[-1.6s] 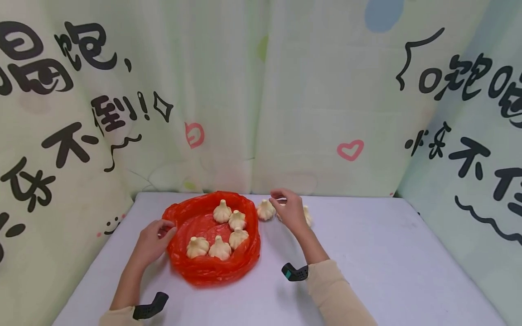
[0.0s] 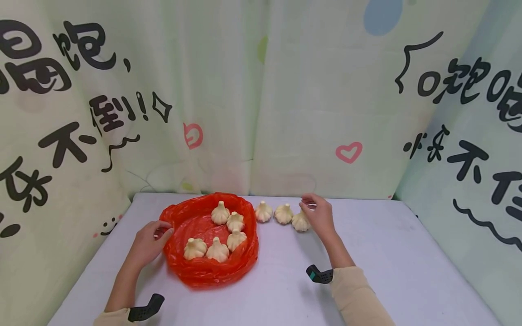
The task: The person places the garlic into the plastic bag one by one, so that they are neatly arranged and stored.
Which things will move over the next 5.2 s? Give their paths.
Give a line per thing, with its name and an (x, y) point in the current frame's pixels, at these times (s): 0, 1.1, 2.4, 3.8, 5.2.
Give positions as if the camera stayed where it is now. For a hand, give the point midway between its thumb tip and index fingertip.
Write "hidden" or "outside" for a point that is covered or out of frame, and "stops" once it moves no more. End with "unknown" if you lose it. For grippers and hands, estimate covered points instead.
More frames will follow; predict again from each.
white garlic bulb: (301, 221) (300, 221) (296, 218) (276, 217) (244, 217)
right hand: (306, 200) (307, 209) (304, 205) (285, 204) (254, 202)

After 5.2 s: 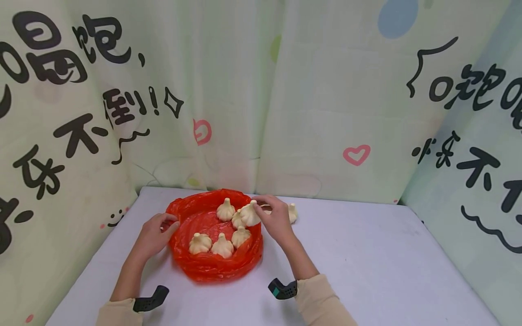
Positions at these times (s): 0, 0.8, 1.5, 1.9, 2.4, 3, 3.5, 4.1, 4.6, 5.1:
white garlic bulb: (250, 215) (232, 218) (213, 217) (201, 219) (193, 223) stops
right hand: (260, 201) (241, 205) (222, 205) (211, 207) (202, 209) (199, 215) (200, 211) (217, 204) (244, 202) (262, 200)

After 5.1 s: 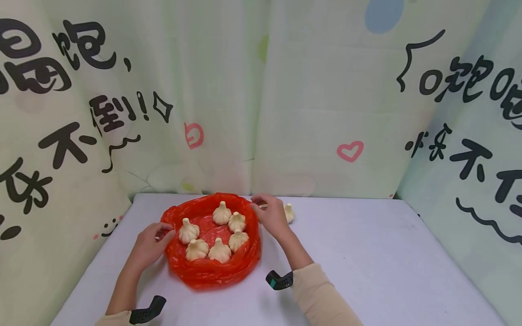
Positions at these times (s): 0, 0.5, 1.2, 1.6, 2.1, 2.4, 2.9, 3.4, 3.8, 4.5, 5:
white garlic bulb: (263, 213) (263, 213) (263, 213) (263, 213) (262, 213) (262, 214) (262, 213) (257, 208) (250, 209) (220, 213) (212, 215)
right hand: (258, 201) (266, 200) (269, 200) (268, 201) (267, 204) (267, 205) (268, 201) (267, 196) (260, 195) (230, 199) (221, 202)

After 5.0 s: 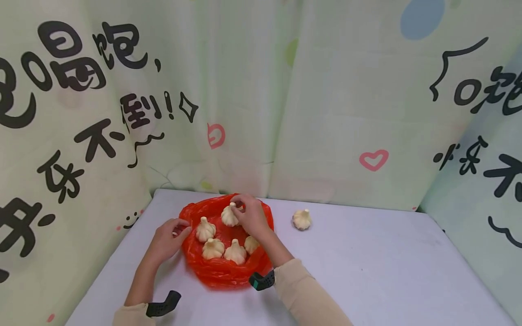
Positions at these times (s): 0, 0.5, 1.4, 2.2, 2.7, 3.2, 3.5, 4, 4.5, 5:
white garlic bulb: (230, 216) (224, 217) (220, 222) stops
right hand: (238, 204) (233, 206) (228, 210) (241, 205) (255, 204) (266, 203) (277, 201) (299, 202) (311, 206) (310, 209)

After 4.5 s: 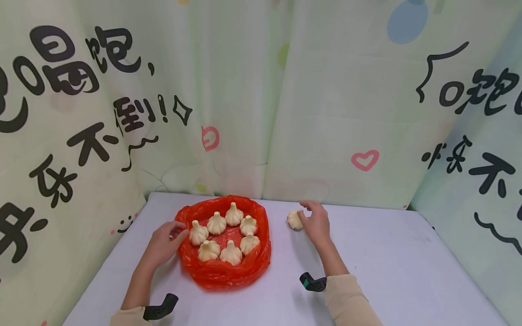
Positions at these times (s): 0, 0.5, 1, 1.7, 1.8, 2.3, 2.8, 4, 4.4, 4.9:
white garlic bulb: (294, 220) (294, 220) (295, 221) (286, 215) (284, 215) (264, 213) (251, 218) (239, 223) (234, 228) (231, 233)
right hand: (305, 206) (304, 209) (305, 210) (297, 203) (294, 203) (276, 201) (262, 205) (249, 210) (243, 215) (239, 219)

